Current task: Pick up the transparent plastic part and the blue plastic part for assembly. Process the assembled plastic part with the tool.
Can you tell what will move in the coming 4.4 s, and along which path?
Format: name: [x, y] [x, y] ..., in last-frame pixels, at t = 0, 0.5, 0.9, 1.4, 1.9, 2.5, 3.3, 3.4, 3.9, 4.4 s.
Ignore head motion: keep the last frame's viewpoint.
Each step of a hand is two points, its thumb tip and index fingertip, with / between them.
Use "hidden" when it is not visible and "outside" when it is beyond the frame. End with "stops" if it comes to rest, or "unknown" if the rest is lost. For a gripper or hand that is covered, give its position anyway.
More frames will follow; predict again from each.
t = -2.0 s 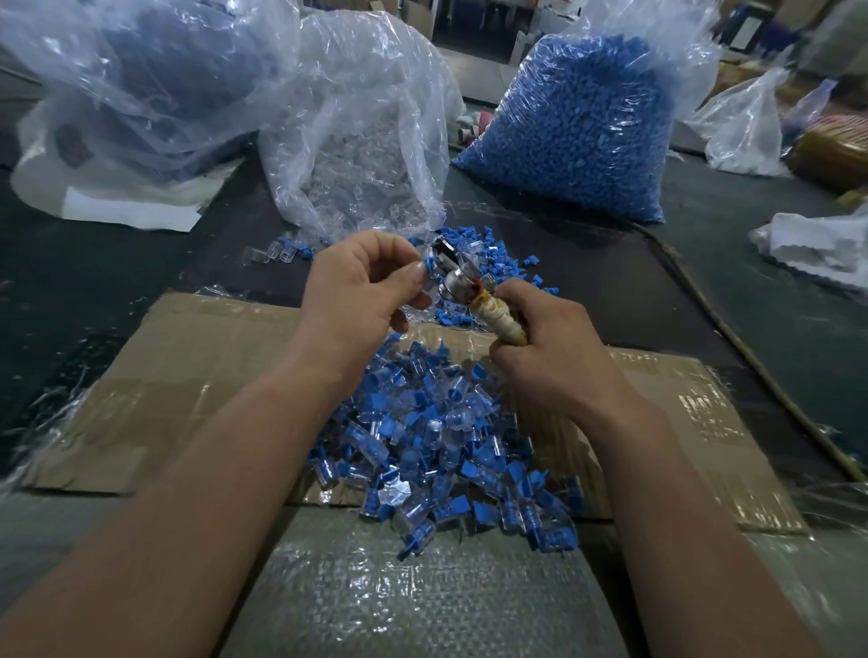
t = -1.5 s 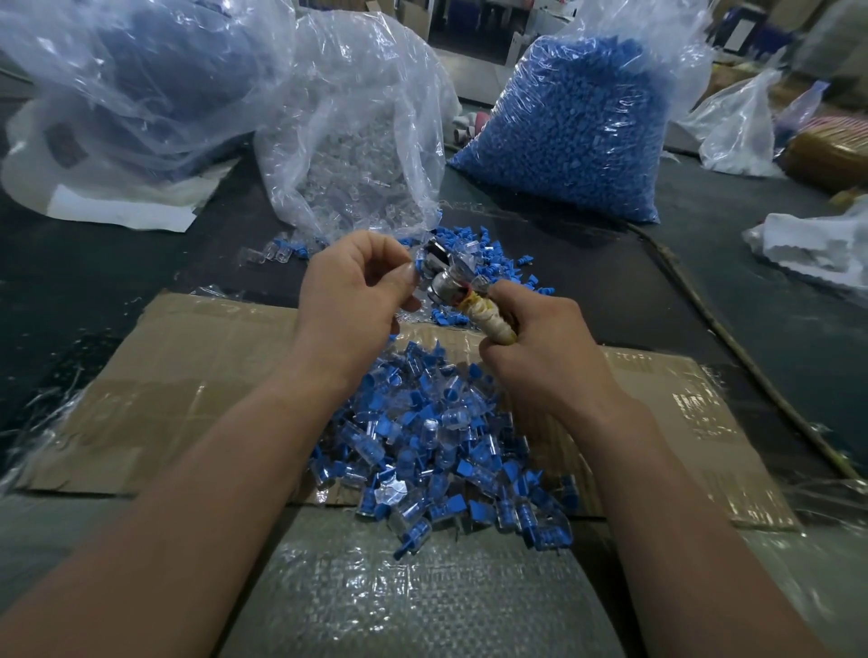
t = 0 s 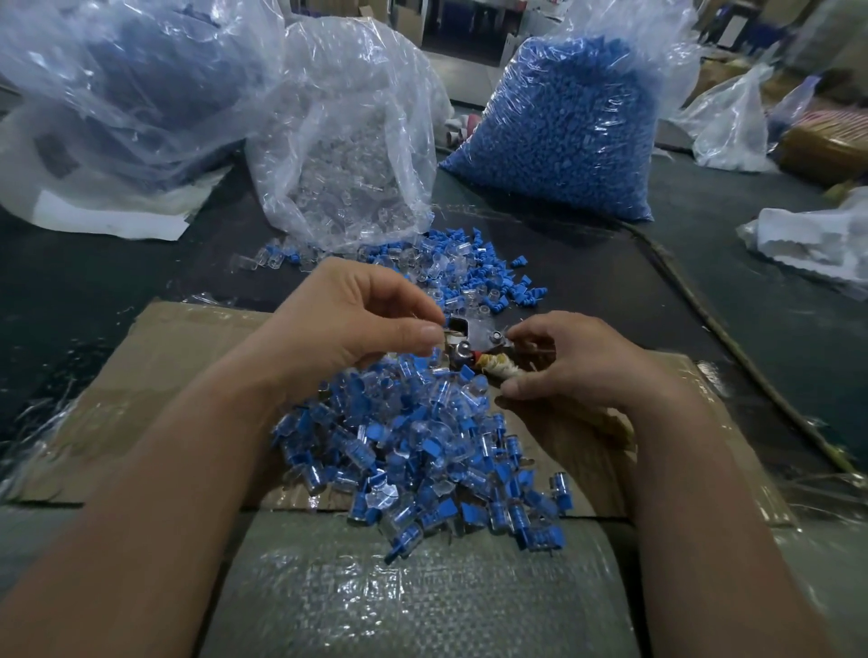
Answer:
transparent plastic part: hidden hidden hidden [412, 279] [423, 281] [425, 280] [428, 286] [433, 286] [440, 291] [441, 293]
blue plastic part: hidden hidden hidden hidden hidden hidden [521, 279] [511, 277] [477, 280] [451, 291]
left hand: [444, 339]/[449, 331] [366, 265]/[362, 235] [370, 286]/[371, 284] [411, 284]/[422, 269] [438, 291]/[431, 271] [441, 291]/[432, 265] [445, 307]/[438, 269] [445, 305]/[440, 270] [451, 312]/[446, 279] [455, 313]/[454, 275]
right hand: [490, 386]/[494, 333] [512, 320]/[514, 313] [521, 317]/[523, 315] [538, 306]/[532, 299] [522, 311]/[514, 311] [517, 317]/[508, 283] [517, 281]/[511, 274] [499, 279]/[505, 271] [469, 286]/[471, 271] [446, 302]/[451, 284]

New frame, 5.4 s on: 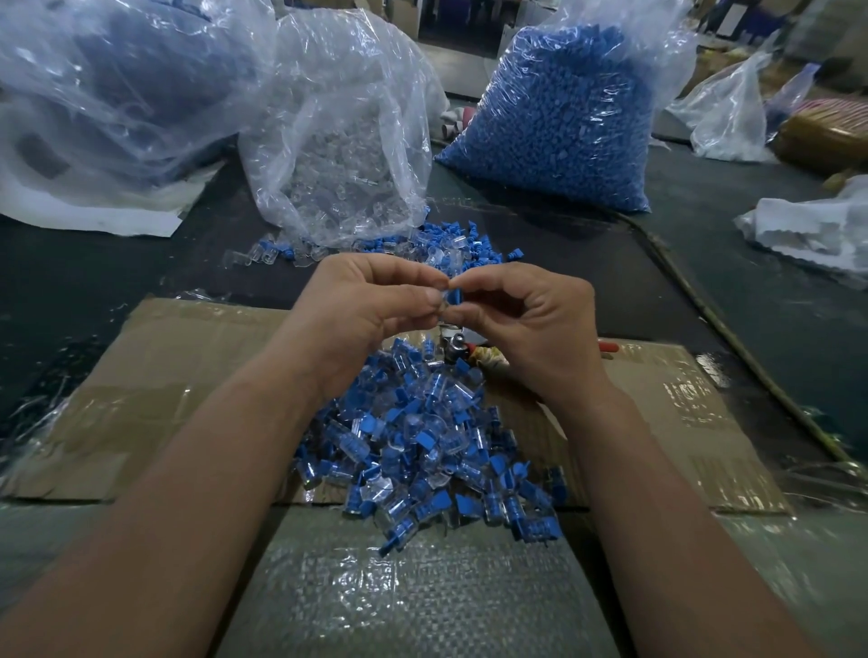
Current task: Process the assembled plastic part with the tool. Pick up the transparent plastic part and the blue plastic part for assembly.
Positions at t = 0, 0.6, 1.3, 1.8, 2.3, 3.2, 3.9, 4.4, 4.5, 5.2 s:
pliers with taped handle: [490, 357] [490, 357] [490, 357] [511, 356] [518, 283] [473, 288] [469, 288] [496, 337] [497, 338] [520, 358]
transparent plastic part: [445, 297] [445, 306] [419, 285] [415, 281] [407, 267] [406, 256] [402, 255] [439, 331] hidden hidden
blue plastic part: [454, 296] [451, 306] [421, 282] [417, 276] [411, 264] [409, 253] [404, 252] hidden hidden hidden
left hand: [443, 306]/[448, 289] [443, 312]/[442, 301] [419, 286]/[420, 281] [412, 281]/[413, 277] [401, 270]/[404, 265] [406, 258]/[409, 251] [398, 257]/[400, 252] [437, 334]/[442, 331] [446, 353]/[451, 346] [396, 266]/[399, 251]
right hand: [441, 307]/[448, 263] [438, 311]/[439, 282] [514, 330]/[521, 308] [510, 396]/[511, 338] [531, 318]/[526, 288] [486, 337]/[479, 309] [488, 335]/[474, 306] [516, 368]/[492, 322] [505, 374]/[489, 323] [518, 399]/[518, 331]

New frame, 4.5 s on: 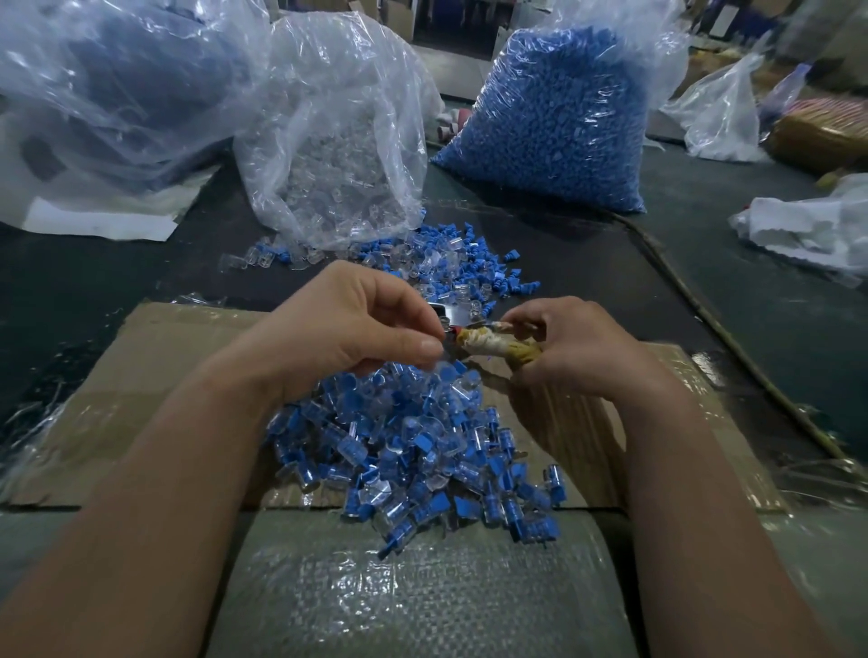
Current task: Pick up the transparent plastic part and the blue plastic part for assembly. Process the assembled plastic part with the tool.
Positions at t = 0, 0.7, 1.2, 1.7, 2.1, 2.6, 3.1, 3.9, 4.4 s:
pliers with taped handle: [494, 339] [524, 358] [497, 362] stops
transparent plastic part: hidden hidden hidden hidden hidden [448, 270] [436, 297] [442, 266] [434, 273]
blue plastic part: hidden hidden hidden hidden hidden [433, 306] [431, 325] [435, 295] [464, 273]
left hand: [443, 355]/[448, 349] [392, 268]/[395, 253] [401, 288]/[393, 290] [421, 292]/[428, 292] [427, 295]/[433, 285] [444, 283]/[467, 266] [443, 311]/[462, 298] [440, 260]/[446, 258] [447, 291]/[447, 271]
right hand: [502, 375]/[486, 324] [516, 401]/[515, 332] [535, 405]/[525, 338] [534, 403]/[524, 336] [533, 402]/[523, 337] [478, 268]/[473, 234] [429, 311]/[428, 265] [422, 310]/[431, 285] [467, 277]/[466, 258]

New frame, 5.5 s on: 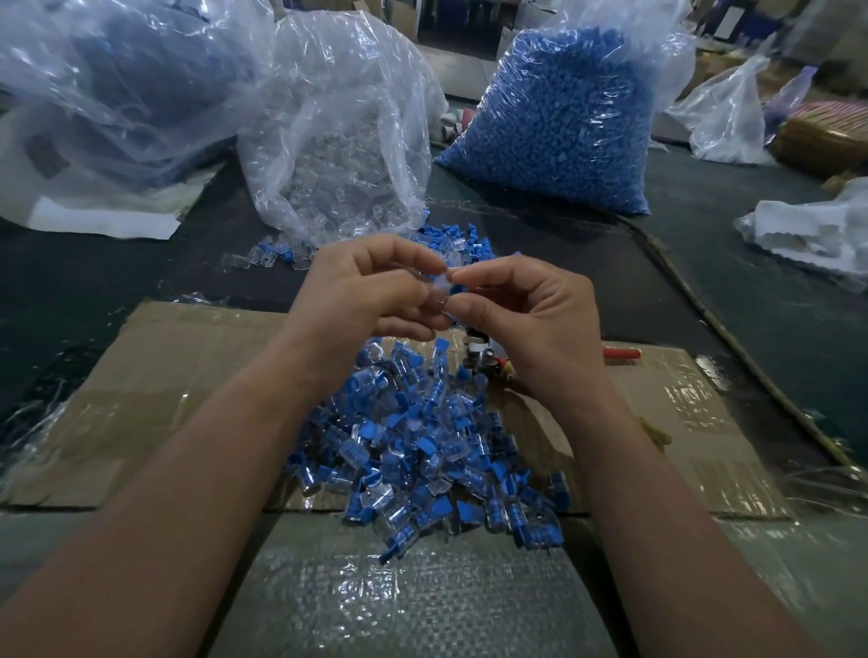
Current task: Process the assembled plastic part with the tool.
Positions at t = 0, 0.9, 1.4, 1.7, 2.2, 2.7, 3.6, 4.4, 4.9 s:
pliers with taped handle: [502, 366] [502, 366] [502, 366] [502, 366] [530, 366] [538, 305] [479, 298] [478, 301] [515, 342]
transparent plastic part: [441, 284] [450, 308] [446, 314] [443, 307] [426, 290] [414, 276] [424, 268] [412, 267] hidden
blue plastic part: [452, 282] [458, 308] [454, 314] [448, 307] [432, 288] [418, 270] [427, 263] [415, 260] hidden
left hand: [431, 296]/[445, 278] [455, 317]/[447, 305] [452, 327]/[445, 312] [440, 309]/[440, 304] [423, 289]/[421, 285] [412, 279]/[410, 277] [418, 270]/[420, 263] [408, 266]/[409, 262] [395, 328]/[390, 322]
right hand: [441, 305]/[450, 279] [439, 323]/[445, 279] [439, 325]/[443, 271] [443, 323]/[450, 282] [527, 413]/[521, 338] [551, 343]/[538, 326] [481, 341]/[481, 318] [482, 345]/[478, 319] [500, 382]/[506, 333]

